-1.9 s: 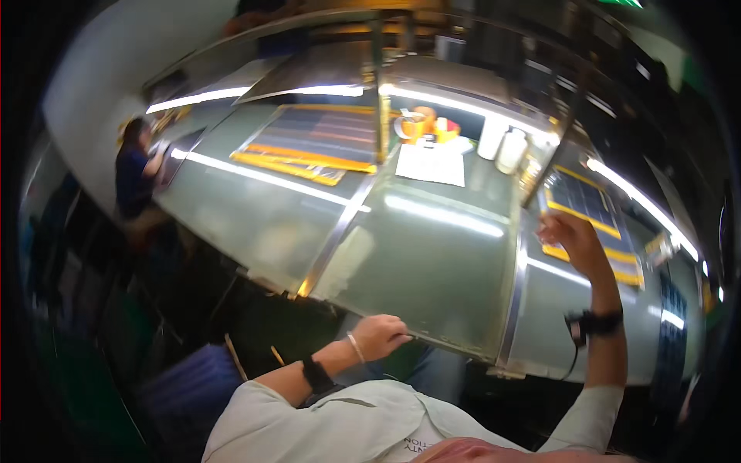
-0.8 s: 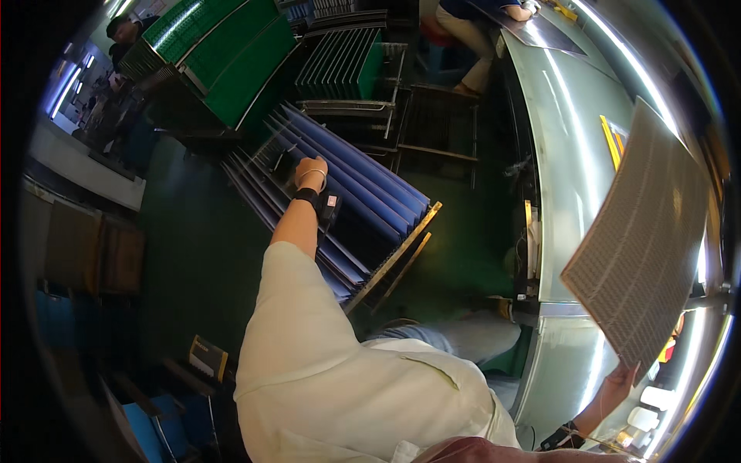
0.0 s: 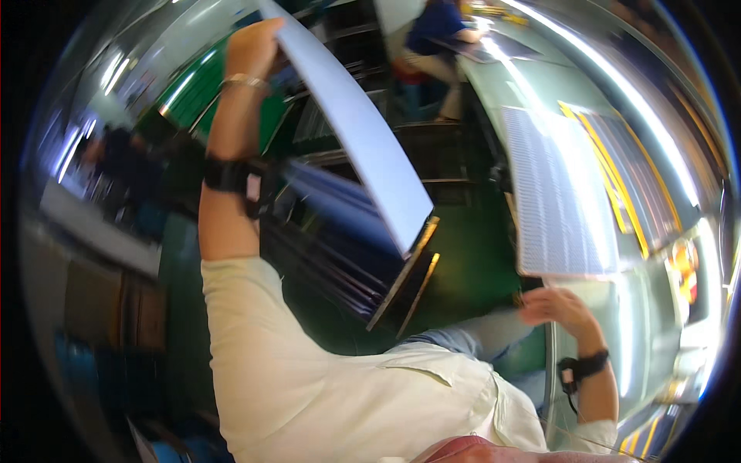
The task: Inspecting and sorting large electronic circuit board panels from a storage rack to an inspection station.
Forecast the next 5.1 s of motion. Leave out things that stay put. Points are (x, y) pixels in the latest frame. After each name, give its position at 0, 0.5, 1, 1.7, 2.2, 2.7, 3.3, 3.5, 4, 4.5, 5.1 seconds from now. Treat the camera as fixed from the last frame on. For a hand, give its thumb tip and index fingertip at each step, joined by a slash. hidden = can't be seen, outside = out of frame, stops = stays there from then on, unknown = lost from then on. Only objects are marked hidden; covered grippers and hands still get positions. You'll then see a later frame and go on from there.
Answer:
lavender circuit board panel: (562, 194) (562, 194) (562, 194) (562, 194) (559, 175) (547, 173) (570, 186) stops
lavender circuit board panel: (357, 133) (550, 182) (595, 288) (568, 368) stops
clear film with banded grid pattern: (562, 194) (562, 194) (562, 194) (562, 194) (559, 176) (559, 162) (627, 115) (655, 165) (617, 358) (580, 399) (578, 392)
left hand: (281, 20)/(283, 34) (480, 132)/(488, 142) (557, 237)/(546, 252) (509, 291)/(507, 301) (516, 220)/(516, 225) (497, 194)/(499, 197) (539, 199)/(533, 170) (537, 195)/(530, 167) (546, 165)/(564, 196) (603, 238)/(601, 240) (603, 248)/(600, 250)
right hand: (555, 288)/(532, 300) (577, 307)/(592, 290) (603, 392)/(620, 379) outside (507, 272)/(521, 246) (543, 240)/(545, 236) (673, 175)/(671, 164) (722, 258)/(723, 246) (586, 454)/(599, 448) outside outside

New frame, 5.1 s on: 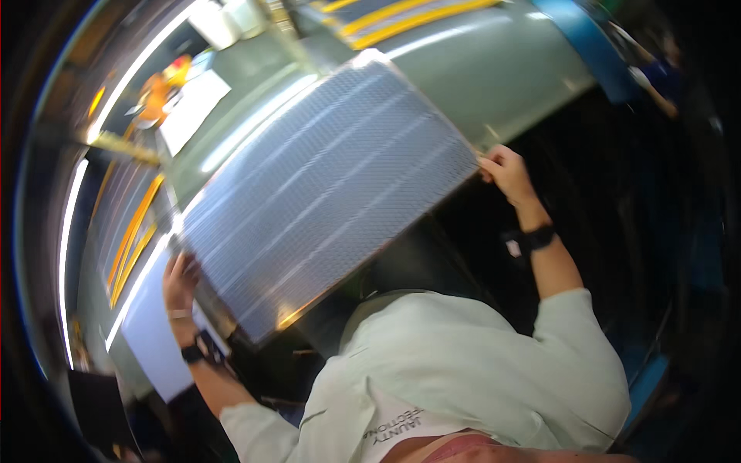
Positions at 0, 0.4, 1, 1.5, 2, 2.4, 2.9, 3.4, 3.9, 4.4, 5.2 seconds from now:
lavender circuit board panel: (153, 330) (153, 330) (153, 330) (153, 330) (153, 330) (153, 330) (153, 330) (171, 333) (165, 333) (104, 344) (179, 367)
lavender circuit board panel: (324, 191) (324, 191) (324, 191) (324, 191) (324, 191) (324, 191) (305, 196) (262, 166) (302, 200) (255, 235) (255, 235)
clear film with banded grid pattern: (324, 191) (311, 196) (312, 195) (320, 192) (320, 192) (320, 192) (304, 197) hidden hidden hidden hidden
left hand: (179, 255)/(184, 252) (189, 222)/(174, 220) (194, 220)/(184, 218) (197, 224)/(183, 217) (200, 226)/(181, 224) (228, 281)/(199, 278) (256, 329)/(268, 331) (196, 374)/(212, 361) (187, 365)/(185, 362) (177, 415)/(172, 377) (211, 399)/(195, 369)
right hand: (482, 159)/(487, 164) (488, 159)/(494, 164) (490, 158)/(495, 163) (425, 116)/(411, 88) (380, 75)/(378, 54) (498, 182)/(492, 152) (374, 240)/(349, 233) (257, 12)/(253, 3) (235, 147)/(233, 138) (108, 351)/(105, 333) (253, 354)/(239, 356)

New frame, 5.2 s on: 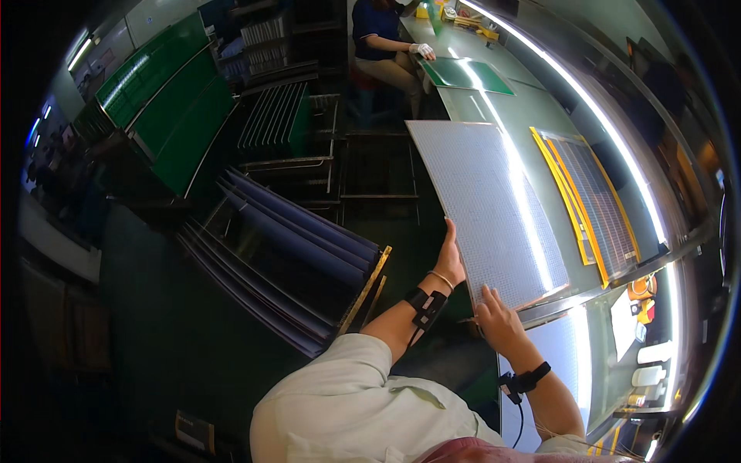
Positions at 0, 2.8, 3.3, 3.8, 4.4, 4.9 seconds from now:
lavender circuit board panel: (492, 208) (279, 278) (279, 270) hidden hidden hidden
clear film with fine dot pattern: (492, 208) hidden hidden (590, 391) (526, 399) (533, 420)
left hand: (447, 219)/(476, 220) (226, 220)/(222, 222) (327, 233)/(306, 227) (538, 346)/(537, 359) (516, 301)/(513, 300) (556, 318)/(557, 315)

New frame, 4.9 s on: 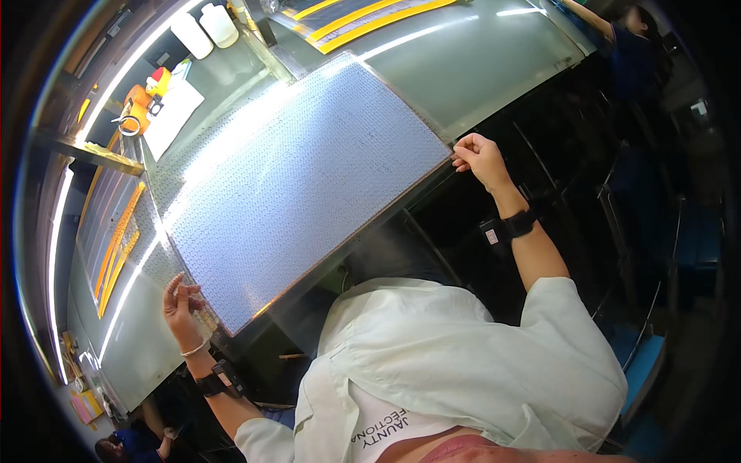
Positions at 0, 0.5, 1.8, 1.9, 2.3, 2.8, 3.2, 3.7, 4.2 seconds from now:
lavender circuit board panel: (303, 188) (303, 188) (303, 188) (303, 188) (303, 188) (300, 190) (289, 189) (95, 89) hidden
clear film with fine dot pattern: (301, 191) (308, 188) (302, 191) (302, 191) (302, 191) (298, 190) (287, 191) (85, 99) hidden
left hand: (181, 285)/(181, 276) (178, 280)/(178, 270) (179, 224)/(173, 213) (182, 221)/(172, 214) (183, 224)/(170, 215) (232, 320)/(213, 332) (237, 330)/(250, 331) (63, 345)/(62, 323) (215, 278)/(195, 258)
right hand: (455, 147)/(457, 150) (455, 155)/(461, 157) (457, 150)/(454, 128) (431, 136)/(418, 106) (359, 75)/(352, 56) (460, 154)/(466, 145) (461, 139)/(440, 136) (436, 10)/outside unknown

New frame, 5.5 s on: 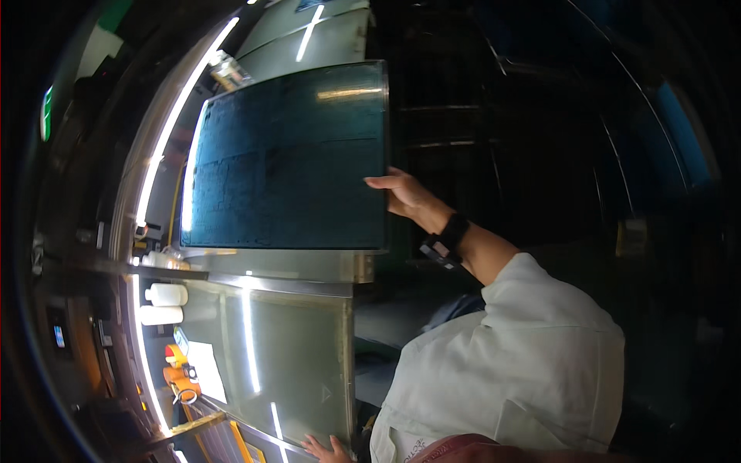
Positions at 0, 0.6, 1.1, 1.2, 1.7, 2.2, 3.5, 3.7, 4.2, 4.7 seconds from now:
bright blue circuit board panel: (287, 162) (279, 185) (279, 185) (279, 185) (279, 185) (279, 185) (268, 218) (277, 226) stops
bright blue circuit board panel: hidden hidden hidden hidden (539, 143) (430, 91) (305, 367) (308, 365) stops
clear film with black circuit traces: (287, 162) (279, 185) (279, 185) (279, 185) (279, 185) (279, 185) (271, 209) (276, 221) (276, 221) (285, 206)
right hand: (367, 179)/(359, 173) (482, 198)/(490, 187) (485, 191)/(489, 194) (493, 183)/(498, 187) (594, 136)/(589, 136) (576, 101)/(556, 90) (341, 243)/(315, 217) (373, 240)/(337, 214) (407, 248)/(371, 220) (392, 230)/(384, 224)

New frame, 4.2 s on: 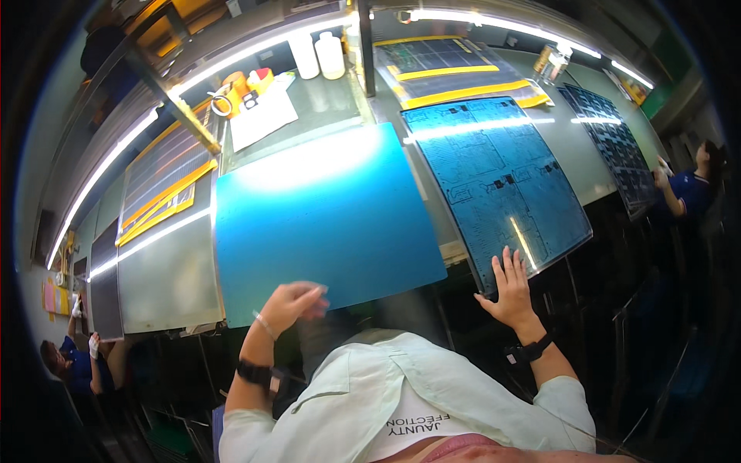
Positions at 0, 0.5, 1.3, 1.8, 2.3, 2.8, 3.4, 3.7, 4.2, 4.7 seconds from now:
clear film with black circuit traces: (498, 183) (503, 181) (466, 169) (422, 209) (325, 232) (325, 234) (305, 227) (302, 225) stops
left hand: (320, 291)/(326, 293) (455, 234)/(444, 223) (353, 138)/(401, 146) (301, 196)/(308, 194) (201, 203)/(206, 201) (196, 201)/(201, 198) (224, 197)/(210, 189) (227, 193)/(216, 177) (226, 189)/(222, 181) (224, 191)/(221, 184)
right hand: (481, 296)/(499, 258) (498, 280)/(500, 271) (641, 242)/(640, 225) (555, 263)/(552, 260) (451, 274)/(449, 280) (448, 276)/(451, 282) (454, 274)/(459, 279) stops

